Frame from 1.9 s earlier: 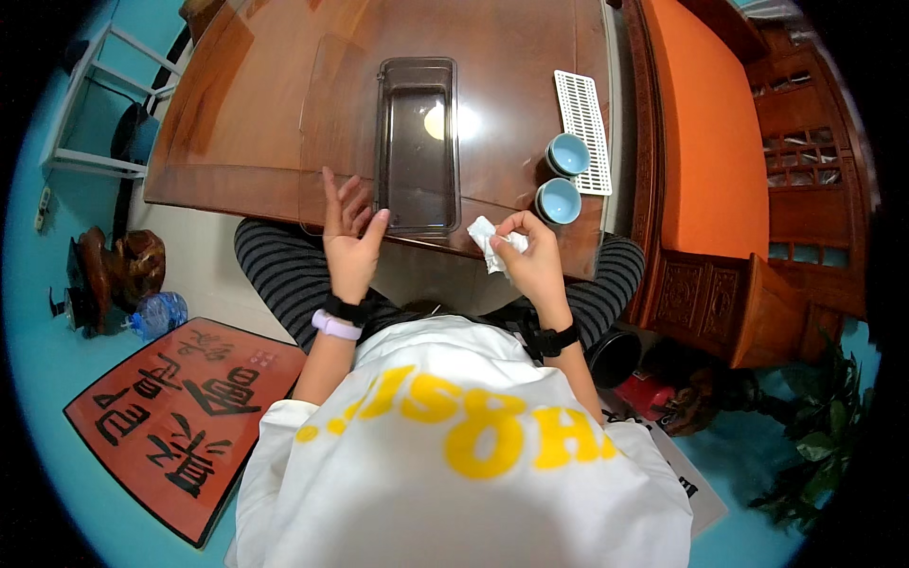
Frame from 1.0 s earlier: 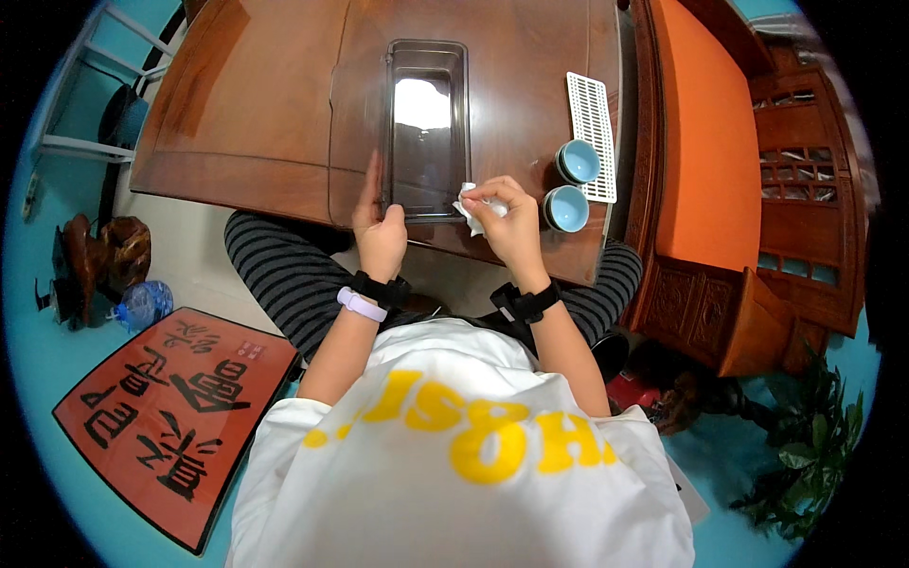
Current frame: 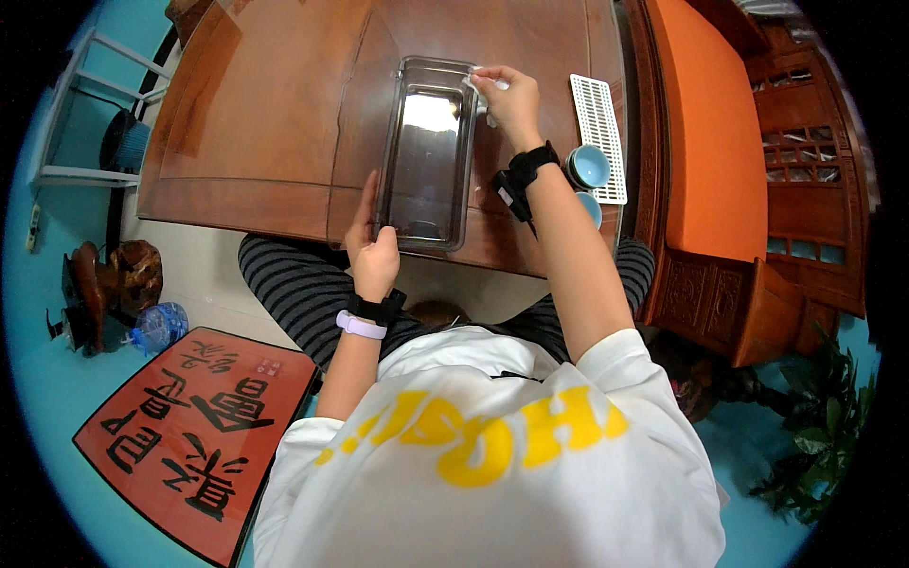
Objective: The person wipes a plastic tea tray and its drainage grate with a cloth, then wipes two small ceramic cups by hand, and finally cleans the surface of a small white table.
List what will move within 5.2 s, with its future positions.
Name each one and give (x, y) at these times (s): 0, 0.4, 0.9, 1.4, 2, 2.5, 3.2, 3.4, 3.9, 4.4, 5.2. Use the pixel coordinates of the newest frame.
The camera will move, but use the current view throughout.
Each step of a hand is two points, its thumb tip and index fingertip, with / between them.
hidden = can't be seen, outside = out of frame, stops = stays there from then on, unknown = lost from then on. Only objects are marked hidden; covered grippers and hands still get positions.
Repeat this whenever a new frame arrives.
smoky plastic tea tray with hinged lid: (429, 153) (429, 158) (447, 162) (425, 160) (424, 159) (427, 181) (417, 180) (426, 179) (457, 138) (450, 135) (447, 138)
white wiping cloth: (484, 89) (467, 204) (455, 264) (452, 255) (487, 239) (458, 189) (457, 166) (443, 245) (487, 195) (482, 202) (473, 211)
left hand: (387, 229)/(377, 172) (385, 228)/(376, 176) (379, 226)/(378, 176) (384, 235)/(372, 191) (383, 232)/(373, 188) (369, 256)/(364, 208) (371, 253)/(361, 210) (376, 244)/(370, 207) (425, 206)/(407, 164) (414, 205)/(397, 168) (400, 199)/(385, 168)
right hand: (473, 77)/(476, 78) (463, 203)/(462, 198) (453, 268)/(453, 264) (445, 249)/(459, 245) (484, 232)/(495, 228) (458, 182)/(466, 179) (450, 173)/(454, 170) (437, 252)/(444, 243) (483, 198)/(493, 183) (475, 210)/(487, 190) (463, 218)/(475, 194)

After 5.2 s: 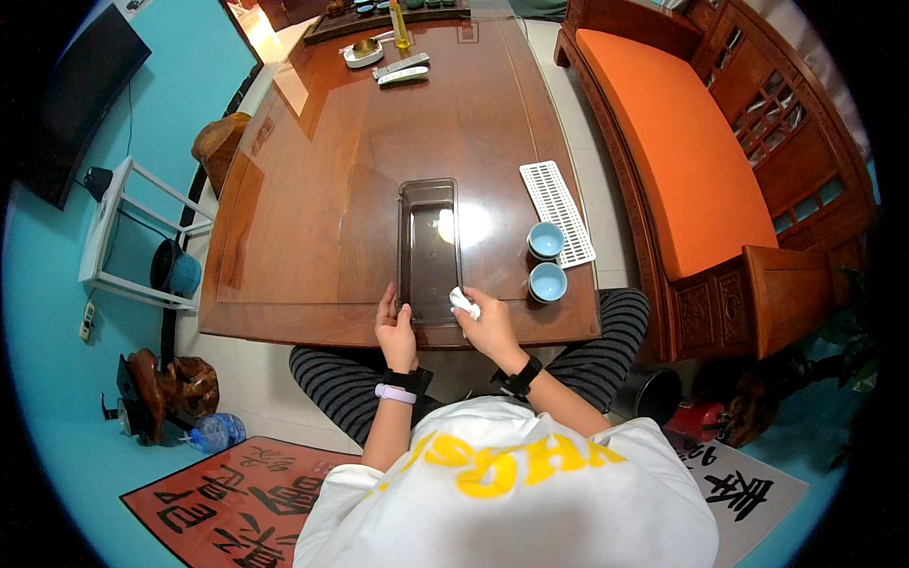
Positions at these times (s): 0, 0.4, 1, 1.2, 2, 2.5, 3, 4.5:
white wiping cloth: (463, 302) (463, 302) (463, 302) (463, 302) (464, 302) (467, 307) (482, 309) (470, 364)

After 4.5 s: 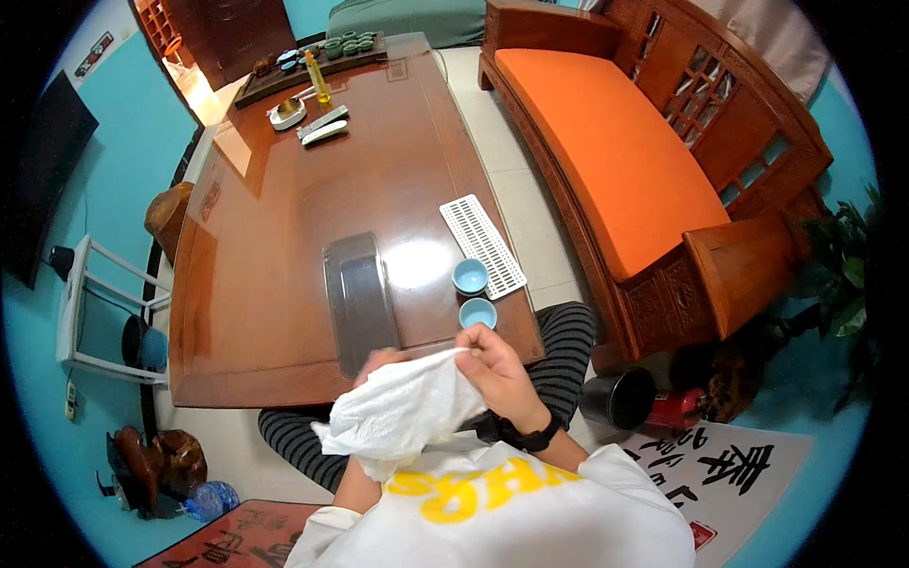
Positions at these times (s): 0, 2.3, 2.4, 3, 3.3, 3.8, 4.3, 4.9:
white wiping cloth: (402, 409) (335, 343) (334, 345) (348, 360) (299, 385) (348, 334) (263, 350) (410, 379)
white slotted drainage grate: (483, 246) (299, 354) (299, 356) (312, 364) (290, 316) (371, 254) (344, 363) (385, 269)
left hand: (366, 362)/(379, 375) (322, 384)/(311, 361) (322, 386)/(311, 364) (323, 395)/(316, 372) (306, 376)/(299, 340) (364, 411)/(391, 341) (291, 410)/(306, 348) (464, 438)/(447, 371)
right hand: (457, 353)/(455, 352) outside outside outside (333, 467)/(287, 449) (351, 348)/(351, 280) (403, 451)/(361, 412) (397, 332)/(367, 316)

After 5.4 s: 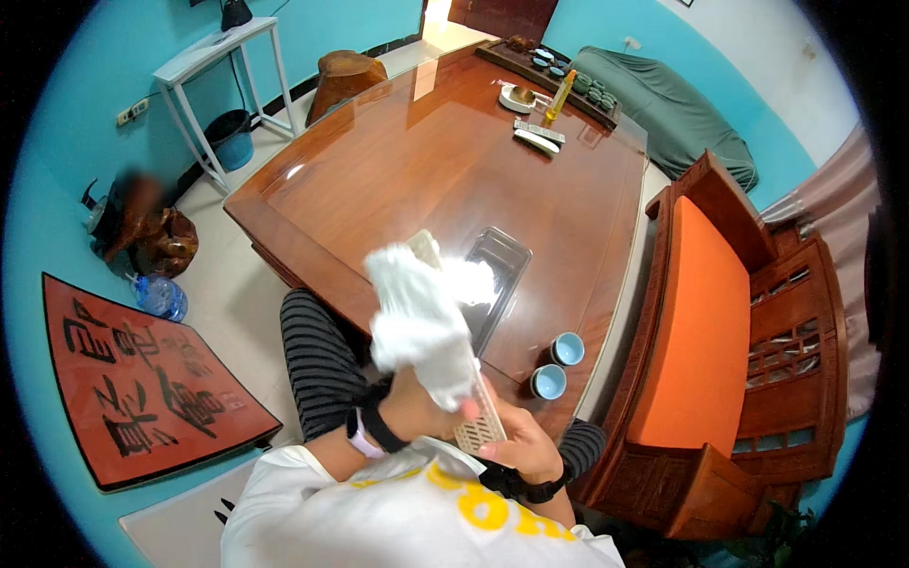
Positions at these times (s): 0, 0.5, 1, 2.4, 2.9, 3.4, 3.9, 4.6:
white wiping cloth: (420, 324) (354, 282) (405, 329) (391, 309) (403, 305) (407, 313) (410, 325) (442, 355)
white slotted drainage grate: (454, 348) (529, 352) (493, 349) (457, 366) (448, 387) (461, 376) (540, 323) (487, 335)
left hand: (487, 419)/(478, 368) (405, 348)/(401, 317) (443, 343)/(433, 300) (400, 282)/(445, 266) (401, 285)/(450, 271) (410, 291)/(460, 277) (439, 326)/(451, 297) (471, 356)/(465, 321)
right hand: (476, 449)/(463, 377) (553, 444)/(510, 374) (529, 436)/(479, 375) (474, 427)/(468, 373) (473, 432)/(456, 382) (480, 431)/(466, 377) (522, 381)/(552, 329) (473, 396)/(517, 336)

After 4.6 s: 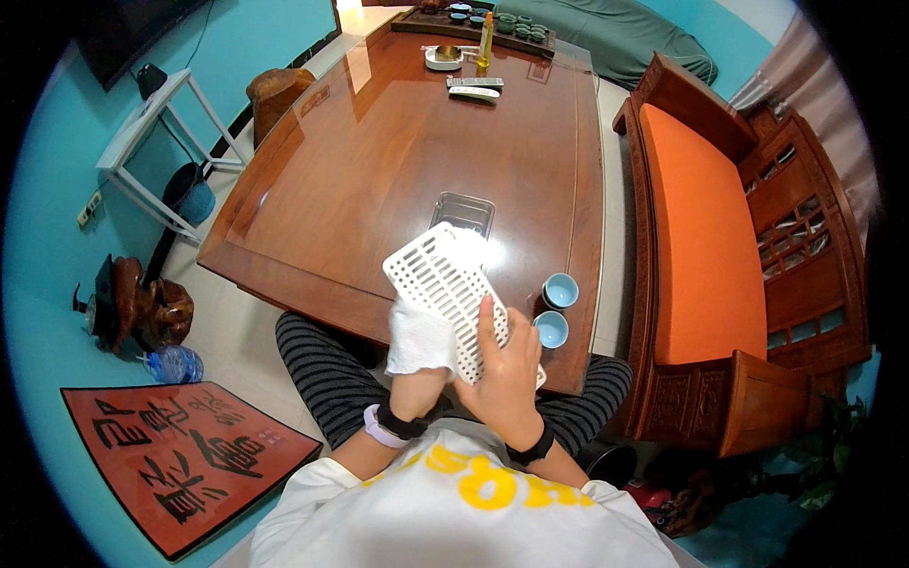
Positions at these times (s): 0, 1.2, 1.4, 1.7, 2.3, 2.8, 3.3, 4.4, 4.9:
white wiping cloth: (422, 338) (378, 296) (439, 332) (496, 409) (439, 393) (429, 386) (425, 393) (376, 358) (443, 397)
white slotted drainage grate: (462, 305) (438, 336) (465, 341) (581, 310) (547, 329) (507, 299) (467, 352) (467, 388) (545, 351)
left hand: (450, 331)/(436, 297) (384, 306)/(411, 276) (461, 326)/(463, 286) (527, 420)/(531, 376) (485, 397)/(488, 368) (462, 387)/(457, 366) (449, 392)/(451, 377) (402, 359)/(399, 343) (463, 384)/(468, 363)
right hand: (469, 369)/(490, 299) (446, 409)/(456, 336) (447, 402)/(477, 325) (589, 357)/(550, 305) (580, 366)/(524, 311) (488, 375)/(499, 353) (479, 419)/(482, 391) (516, 424)/(516, 418) (507, 399)/(500, 385)

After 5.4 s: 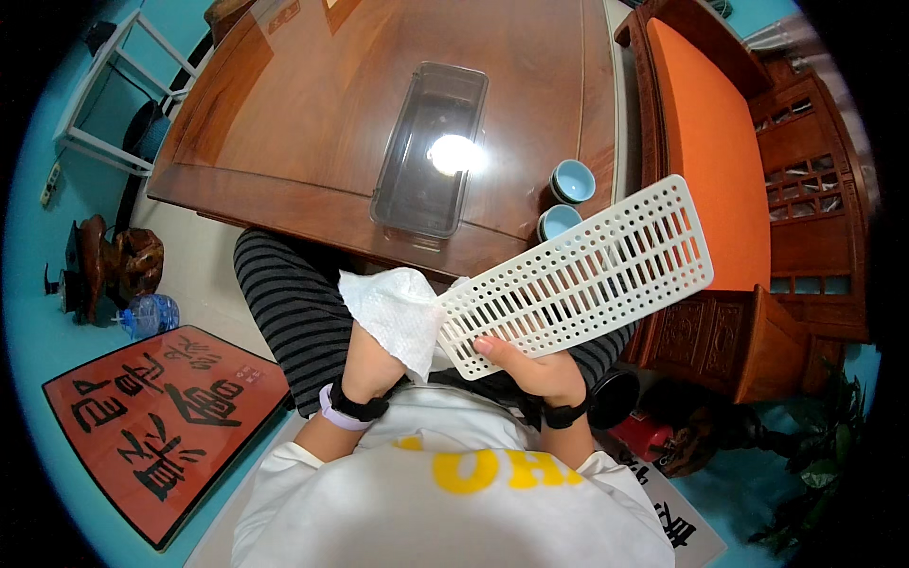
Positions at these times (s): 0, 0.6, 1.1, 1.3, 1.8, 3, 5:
white wiping cloth: (393, 312) (398, 299) (432, 327) (431, 328) (414, 325) (360, 293) (392, 308)
white slotted drainage grate: (575, 281) (611, 217) (543, 219) (520, 215) (498, 220) (433, 301) (497, 243)
left hand: (435, 315)/(434, 305) (438, 306)/(440, 278) (482, 341)/(480, 320) (483, 342)/(484, 326) (461, 330)/(452, 319) (388, 282)/(389, 265) (408, 266)/(403, 200)
right hand: (484, 344)/(474, 316) (518, 294)/(502, 291) (554, 293)/(527, 279) (523, 300)/(510, 286) (495, 330)/(494, 309) (479, 383)/(478, 362) (563, 335)/(567, 291)

